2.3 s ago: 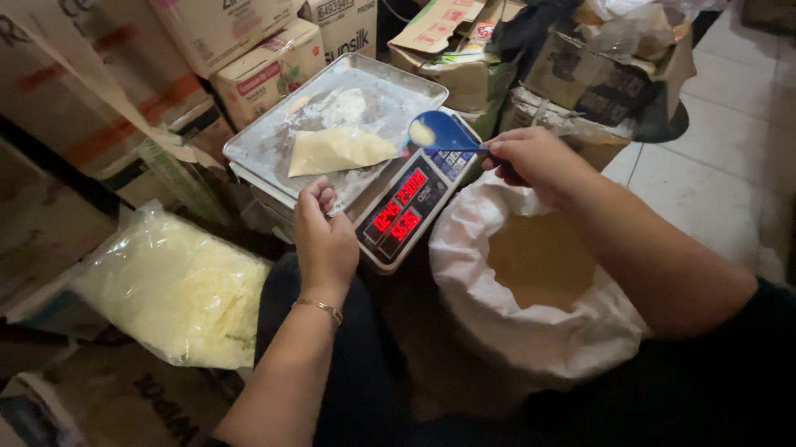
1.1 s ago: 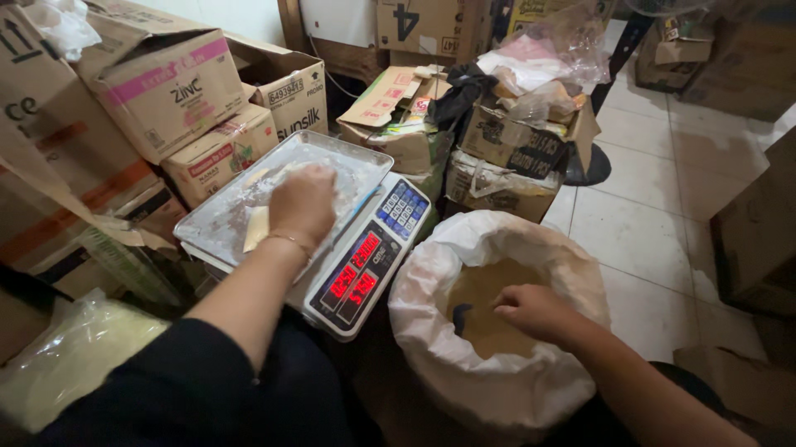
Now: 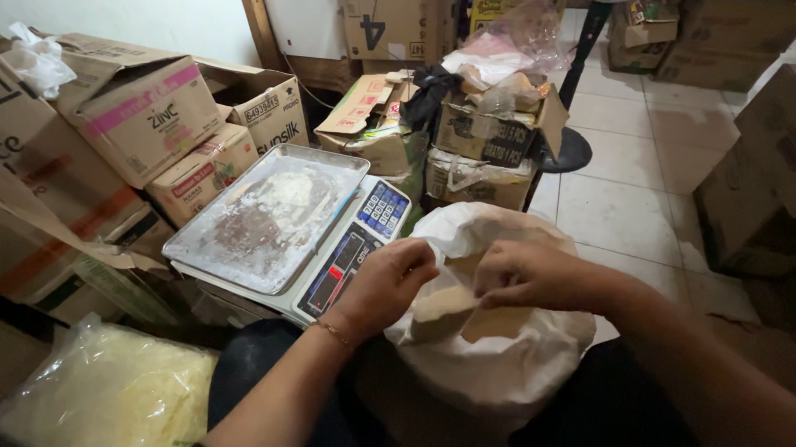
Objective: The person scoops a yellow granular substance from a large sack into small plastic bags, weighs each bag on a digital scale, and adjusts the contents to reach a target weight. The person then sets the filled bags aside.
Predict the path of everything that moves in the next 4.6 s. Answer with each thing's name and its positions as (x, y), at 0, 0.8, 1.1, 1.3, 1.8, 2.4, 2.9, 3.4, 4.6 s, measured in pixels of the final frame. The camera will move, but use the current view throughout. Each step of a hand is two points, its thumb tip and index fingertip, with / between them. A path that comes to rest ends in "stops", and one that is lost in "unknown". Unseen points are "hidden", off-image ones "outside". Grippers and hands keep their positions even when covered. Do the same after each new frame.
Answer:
small plastic bag of yellow granules: (442, 310) (444, 324) (441, 311) (441, 342) (432, 341) (449, 333) (481, 272) hidden (441, 318)
left hand: (436, 271)/(427, 268) (429, 280)/(417, 277) (450, 287)/(441, 281) (462, 304)/(457, 295) (468, 313)/(471, 297) (451, 263)/(461, 279) (481, 263)/(486, 277) (492, 287)/(501, 300) (467, 273)/(466, 291)
right hand: (484, 303)/(487, 299) (464, 274)/(464, 285) (465, 313)/(457, 282) (442, 321)/(436, 309) (424, 302)/(444, 298) (462, 289)/(456, 269) (454, 289)/(455, 276) (443, 293)/(444, 282) (471, 219)/(478, 247)

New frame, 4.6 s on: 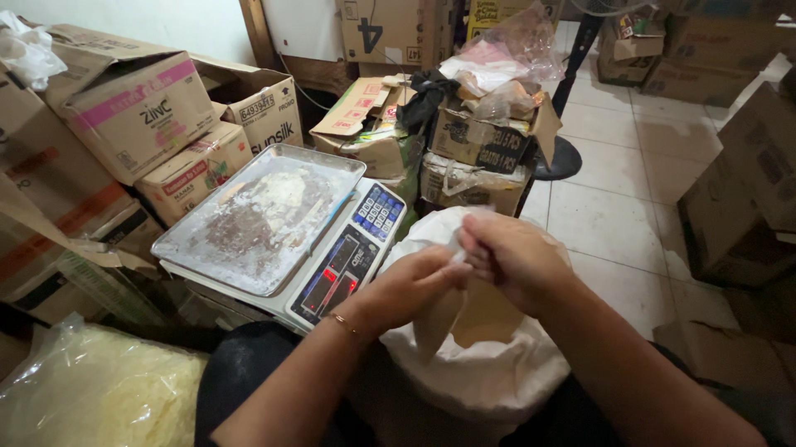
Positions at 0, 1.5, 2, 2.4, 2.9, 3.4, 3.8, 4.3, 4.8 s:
small plastic bag of yellow granules: (438, 317) (483, 273) (407, 280) (387, 265) (291, 225) (282, 230) (275, 232) (274, 240) (265, 242)
left hand: (464, 272)/(462, 290) (462, 204)/(469, 206) (395, 220)/(404, 224) (375, 225)/(379, 220) (277, 177)/(280, 175) (269, 194)/(254, 180) (265, 204)/(262, 189) (261, 217)/(245, 200) (251, 208)/(247, 202)
right hand: (469, 218)/(476, 246) (472, 211)/(453, 217) (421, 239)/(409, 223) (377, 215)/(386, 209) (281, 180)/(284, 171) (282, 196)/(280, 191) (276, 211)/(278, 207) (270, 214)/(272, 209) (256, 205)/(261, 201)

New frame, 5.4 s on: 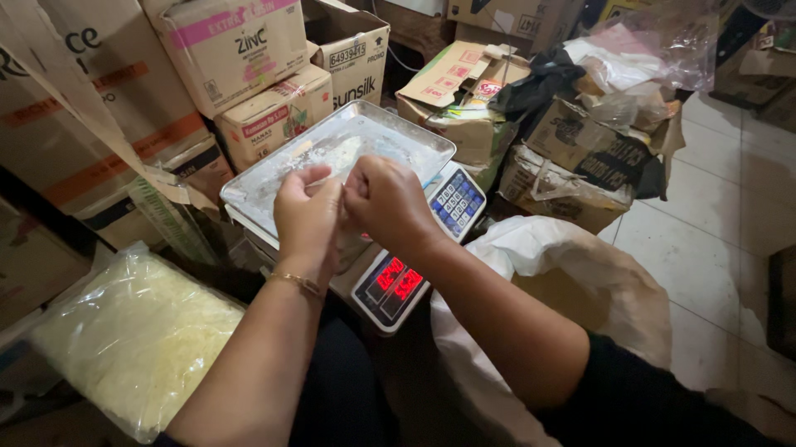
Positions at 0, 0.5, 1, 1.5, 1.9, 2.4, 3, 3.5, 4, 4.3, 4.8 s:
small plastic bag of yellow granules: (350, 226) (358, 215) (360, 219) (355, 211) (359, 217) (382, 221) (481, 245) (563, 270) (584, 262) (589, 281) (625, 256)
left hand: (338, 179)/(332, 170) (349, 186)/(354, 192) (368, 193)/(343, 186) (346, 184)/(338, 181) (355, 185)/(340, 181) (370, 181)/(359, 179) (474, 186)/(495, 197) (601, 311)/(568, 265) (601, 296)/(554, 277) (604, 314)/(565, 315) (555, 352)/(541, 345)
right hand: (347, 187)/(363, 190) (365, 162)/(374, 162) (358, 177)/(371, 175) (352, 166)/(361, 182) (351, 171)/(353, 188) (372, 151)/(378, 172) (486, 148)/(492, 167) (576, 165)/(583, 186) (608, 263)/(559, 256) (603, 270)/(560, 270) (648, 260)/(622, 255)

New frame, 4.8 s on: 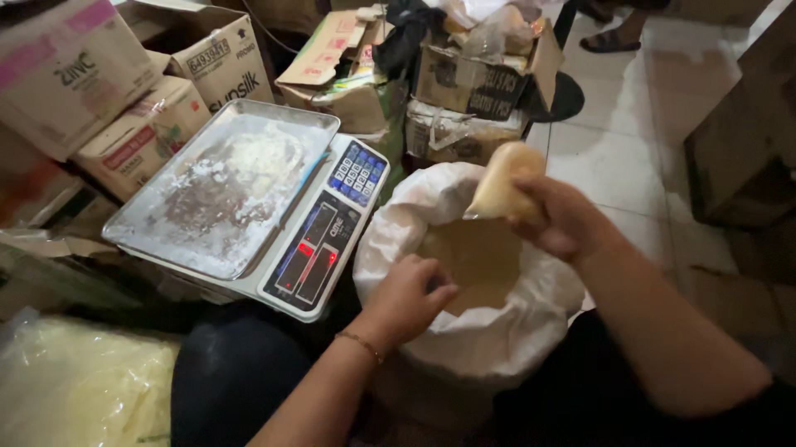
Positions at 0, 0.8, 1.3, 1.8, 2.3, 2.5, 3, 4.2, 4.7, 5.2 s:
small plastic bag of yellow granules: (507, 183) (567, 196) hidden hidden hidden hidden hidden hidden hidden hidden
left hand: (453, 293)/(442, 291) (439, 290)/(440, 276) (438, 315)/(441, 304) (428, 353)/(431, 347) (394, 355)/(400, 349) (360, 338)/(361, 330) (101, 356)/(104, 341) outside (304, 427)/(308, 436) (312, 424)/(316, 427)
right hand: (525, 180)/(508, 182) (571, 200)/(572, 205) (561, 160)/(563, 157) (386, 217)/(377, 208) (344, 243)/(331, 236) (323, 252)/(309, 247) (225, 281)/(205, 275) outside outside outside

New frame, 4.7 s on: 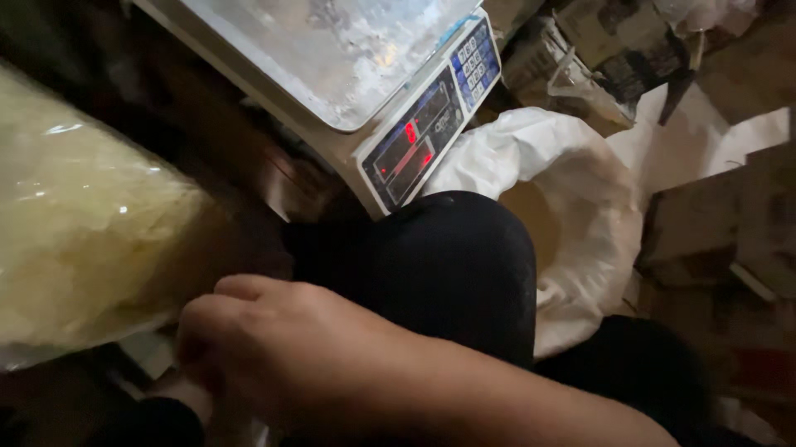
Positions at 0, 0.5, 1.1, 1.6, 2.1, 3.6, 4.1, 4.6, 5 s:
flat pack of empty plastic bags: hidden hidden (234, 374) outside (296, 106) (179, 188) (188, 195) (180, 192) (172, 196)
small clear plastic bag: hidden hidden hidden hidden hidden hidden (375, 247) (465, 259) (616, 246)
left hand: (269, 301)/(268, 311) (280, 302)/(279, 306) (262, 351)/(255, 328) (17, 435)/(130, 329) outside (309, 255)/(323, 227) (400, 195)/(390, 188) (445, 193)/(419, 179) (566, 275)/(546, 256)
right hand: (208, 373)/(190, 355) (229, 356)/(202, 341) (269, 300)/(247, 286) unknown

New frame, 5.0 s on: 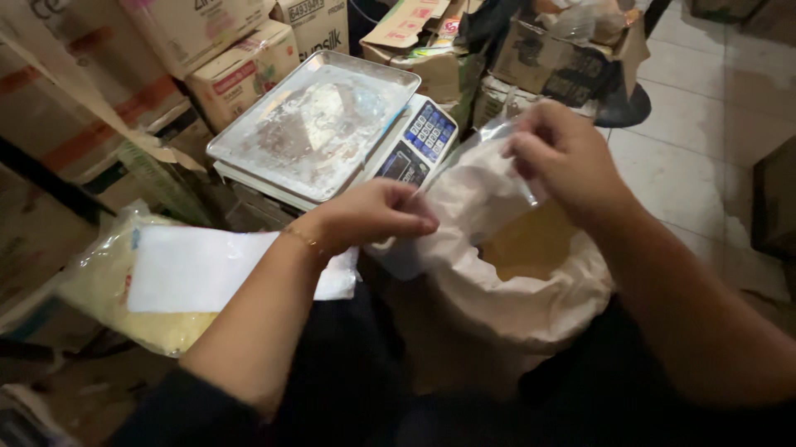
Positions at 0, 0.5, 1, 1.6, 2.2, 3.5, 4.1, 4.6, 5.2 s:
small clear plastic bag: (463, 199) (439, 229) (434, 232) (434, 246) (436, 229) (517, 233) (511, 231) (487, 231) (518, 220)
left hand: (431, 227)/(431, 223) (375, 232)/(367, 231) (400, 209)/(386, 228) (424, 199)/(434, 246) (401, 192)/(386, 209) (411, 209)/(426, 187) (401, 199)/(417, 182) (394, 195)/(410, 175) (449, 167)/(469, 154)
right hand: (517, 140)/(522, 142) (532, 205)/(526, 203) (491, 207)/(489, 204) (432, 225)/(433, 219) (445, 218)/(418, 220) (483, 250)/(482, 250) (475, 244)/(476, 245) (468, 244)/(469, 246) (545, 239)/(533, 227)

